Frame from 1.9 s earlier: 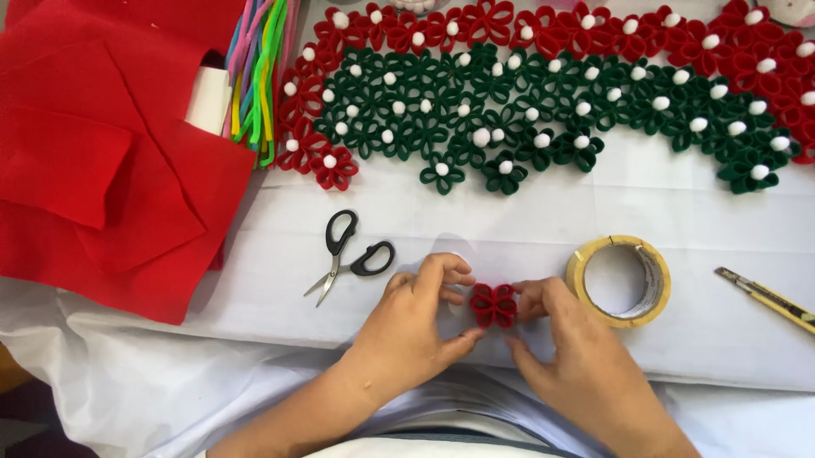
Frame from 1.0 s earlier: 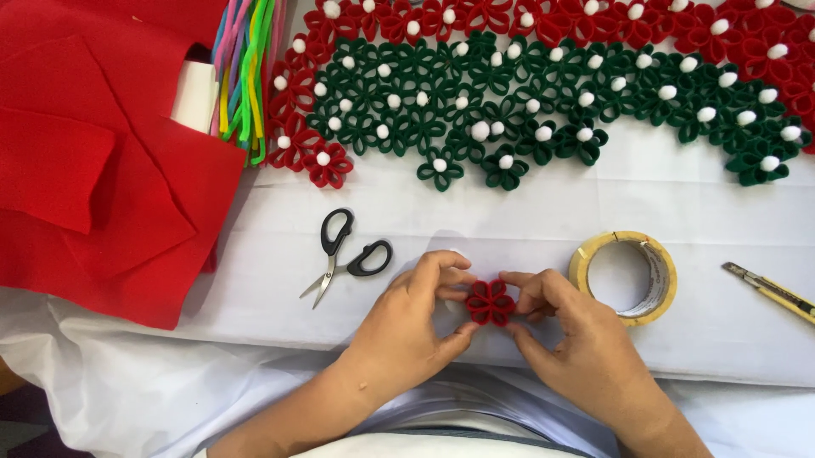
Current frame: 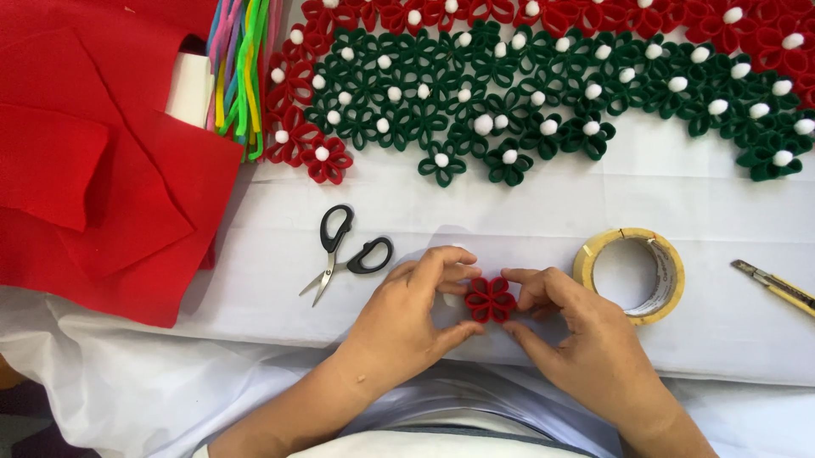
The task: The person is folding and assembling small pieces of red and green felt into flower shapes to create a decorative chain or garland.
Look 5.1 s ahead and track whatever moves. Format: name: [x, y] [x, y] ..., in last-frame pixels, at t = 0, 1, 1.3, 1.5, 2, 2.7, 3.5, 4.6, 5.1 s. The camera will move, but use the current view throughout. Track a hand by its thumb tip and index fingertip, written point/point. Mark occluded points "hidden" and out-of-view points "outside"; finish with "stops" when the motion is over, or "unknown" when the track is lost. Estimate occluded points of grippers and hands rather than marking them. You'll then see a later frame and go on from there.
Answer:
red felt flower: [490, 299] [500, 293] [498, 297] [498, 305] [499, 314] [500, 323] [477, 309] [492, 303] [503, 297]
left hand: [473, 338]/[469, 262] [454, 275]/[481, 240] [451, 265]/[515, 256] [445, 261]/[520, 265] [446, 262]/[520, 276] [449, 264]/[525, 282] [432, 265]/[494, 256] [466, 367]/[496, 250] [475, 335]/[475, 236]
right hand: [511, 337]/[527, 318] [529, 304]/[574, 318] [541, 331]/[580, 317] [522, 357]/[564, 296] [501, 376]/[546, 299] [543, 330]/[574, 284] [487, 357]/[526, 311] [499, 334]/[504, 325] [502, 322]/[509, 315]

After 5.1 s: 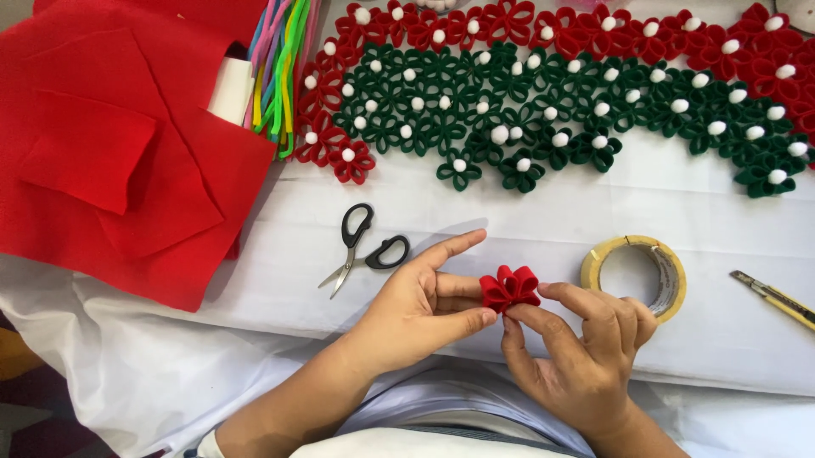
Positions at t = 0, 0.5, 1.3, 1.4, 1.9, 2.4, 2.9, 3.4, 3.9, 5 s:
red felt flower: [509, 290] [498, 288] [489, 290] [490, 291] [491, 288] [491, 288] [489, 288] [489, 289] [487, 289] [473, 270]
left hand: [483, 322]/[484, 233] [455, 308]/[479, 230] [488, 316]/[466, 229] [487, 317]/[465, 229] [451, 297]/[446, 220] [466, 320]/[462, 221] [478, 315]/[478, 225] [456, 301]/[457, 217] [454, 306]/[459, 218] [210, 217]/[158, 175]
right hand: [509, 315]/[515, 309] [533, 322]/[537, 274] [512, 324]/[517, 268] [511, 324]/[516, 266] [521, 319]/[528, 270] [524, 329]/[521, 264] [513, 325]/[511, 262] [517, 320]/[529, 262] [520, 322]/[531, 264] [503, 279]/[499, 272]

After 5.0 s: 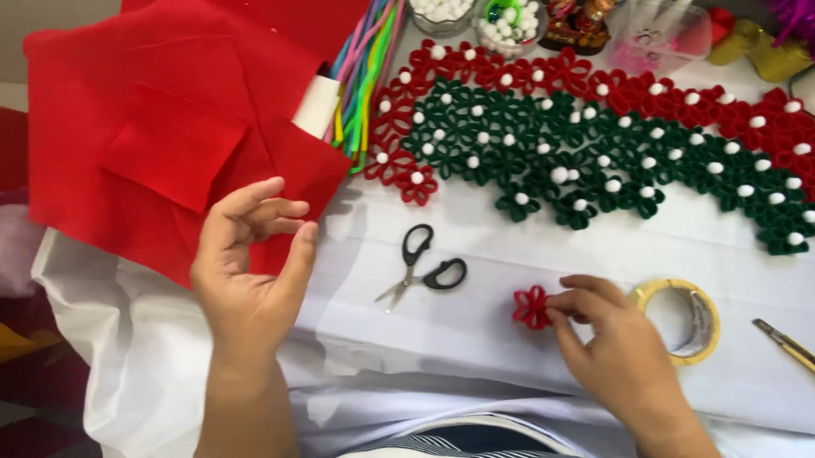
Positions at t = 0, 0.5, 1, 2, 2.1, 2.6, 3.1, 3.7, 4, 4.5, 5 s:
red felt flower: [532, 308] [458, 195] stops
black-handled scissors: [419, 270] [419, 270] [419, 270] [419, 270] [419, 270] [419, 270] [419, 270] [419, 270] [413, 255] [380, 252] [359, 265]
yellowish tape roll: [672, 322] [672, 322] [672, 322] [672, 322] [672, 322] [672, 322] [672, 322] [672, 322] [672, 322] [679, 321] [739, 324]
left hand: [311, 232]/[275, 187] [323, 204]/[308, 172] [319, 203]/[297, 172] [332, 203]/[316, 170] [333, 204]/[317, 171] [336, 206]/[321, 172] [334, 209]/[319, 171] [381, 236]/[377, 199] [417, 271]/[411, 254] [417, 270]/[411, 254] [479, 308]/[479, 295]
right hand: [559, 320]/[553, 312] [470, 202]/[474, 200] [562, 91]/[577, 91] [498, 36]/[492, 28] [499, 40]/[494, 26] [450, 158]/[437, 146] [455, 192]/[438, 185] [555, 198]/[568, 160] [762, 282]/[803, 252] [642, 359]/[668, 350] [684, 352]/[728, 327]

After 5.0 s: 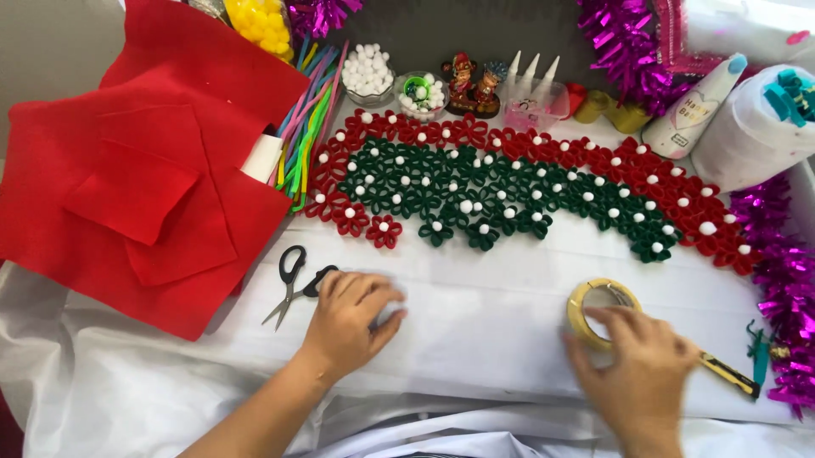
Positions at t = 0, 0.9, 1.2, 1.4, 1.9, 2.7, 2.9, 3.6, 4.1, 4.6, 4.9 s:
stack of red felt sheets: [135, 190] [135, 190] [135, 190] [135, 190] [146, 168] [135, 149] [132, 154] [130, 146] [129, 152] [104, 153] [104, 164]
white felt sheet: [262, 158] [262, 158] [262, 158] [262, 158] [262, 158] [262, 158] [262, 158] [262, 158] [195, 211] [228, 234] [228, 234]
left hand: [402, 311]/[400, 299] [441, 381]/[439, 290] [437, 385]/[439, 306] [370, 319]/[351, 291] [163, 229]/[158, 206] [126, 198]/[112, 188] [126, 205]/[122, 199] [206, 224]/[112, 176] [157, 227]/[129, 209] [54, 219]/[1, 204] [51, 226]/[54, 207]
right hand: [565, 335]/[591, 311] [448, 372]/[478, 289] [447, 374]/[460, 299] [449, 374]/[461, 301] [451, 374]/[465, 302] [450, 371]/[464, 302] [453, 365]/[464, 305] [486, 334]/[466, 309] [457, 382]/[469, 310] stops

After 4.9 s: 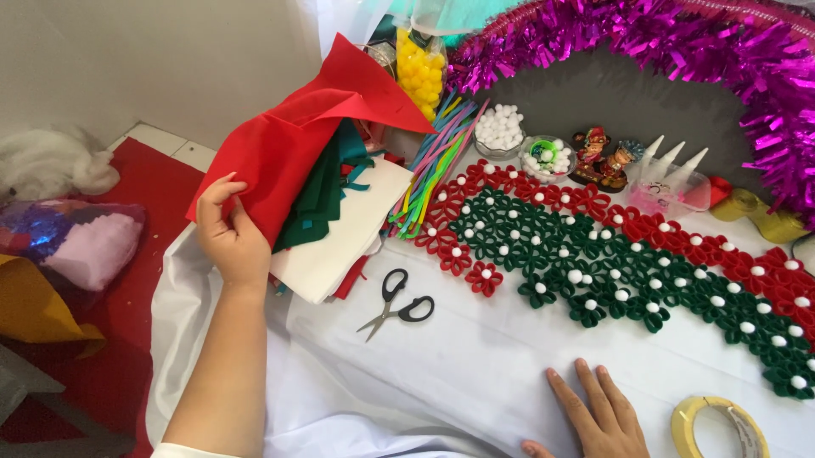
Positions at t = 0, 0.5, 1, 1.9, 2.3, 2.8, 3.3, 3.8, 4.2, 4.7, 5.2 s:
stack of red felt sheets: [278, 159] [278, 157] [282, 156] [304, 158] [300, 158] [291, 166] stops
small teal felt strip: [357, 186] [357, 186] [357, 186] [361, 193] [395, 214] [583, 275] [613, 286] [621, 277] [625, 280] [627, 290] [631, 293]
left hand: [235, 201]/[243, 188] [247, 206]/[259, 190] [332, 210]/[271, 178] [327, 228]/[297, 192] [326, 229]/[293, 193] [541, 280]/[528, 238] [603, 287]/[600, 268] [604, 294]/[612, 275] [603, 300]/[609, 282] [610, 302]/[619, 277] [619, 304]/[619, 285]
right hand: [518, 449]/[549, 379] [518, 446]/[548, 377] [520, 447]/[549, 377] [375, 209]/[366, 203] [399, 232]/[394, 204] [593, 296]/[592, 252] [613, 309]/[612, 285] [611, 300]/[620, 282] [613, 301]/[622, 288] [622, 309]/[627, 295] [627, 314]/[632, 304]

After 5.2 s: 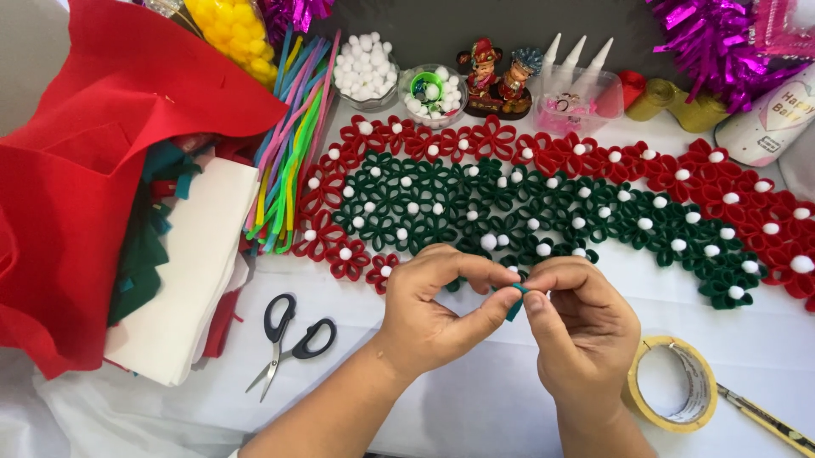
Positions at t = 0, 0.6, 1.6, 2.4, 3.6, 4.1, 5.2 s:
small teal felt strip: [516, 303] [515, 308] [505, 319] [508, 310] [493, 320] [500, 318] [510, 299]
left hand: [512, 304]/[507, 281] [513, 300]/[516, 290] [496, 295]/[507, 299] [507, 300]/[506, 286] [489, 299]/[498, 298] [494, 303]/[497, 291] [505, 297]/[498, 300]
right hand: [532, 301]/[535, 290] [533, 296]/[538, 293] [512, 306]/[521, 301] [527, 301]/[540, 284] [506, 301]/[510, 305] [514, 301]/[510, 300] [505, 320]/[518, 304]

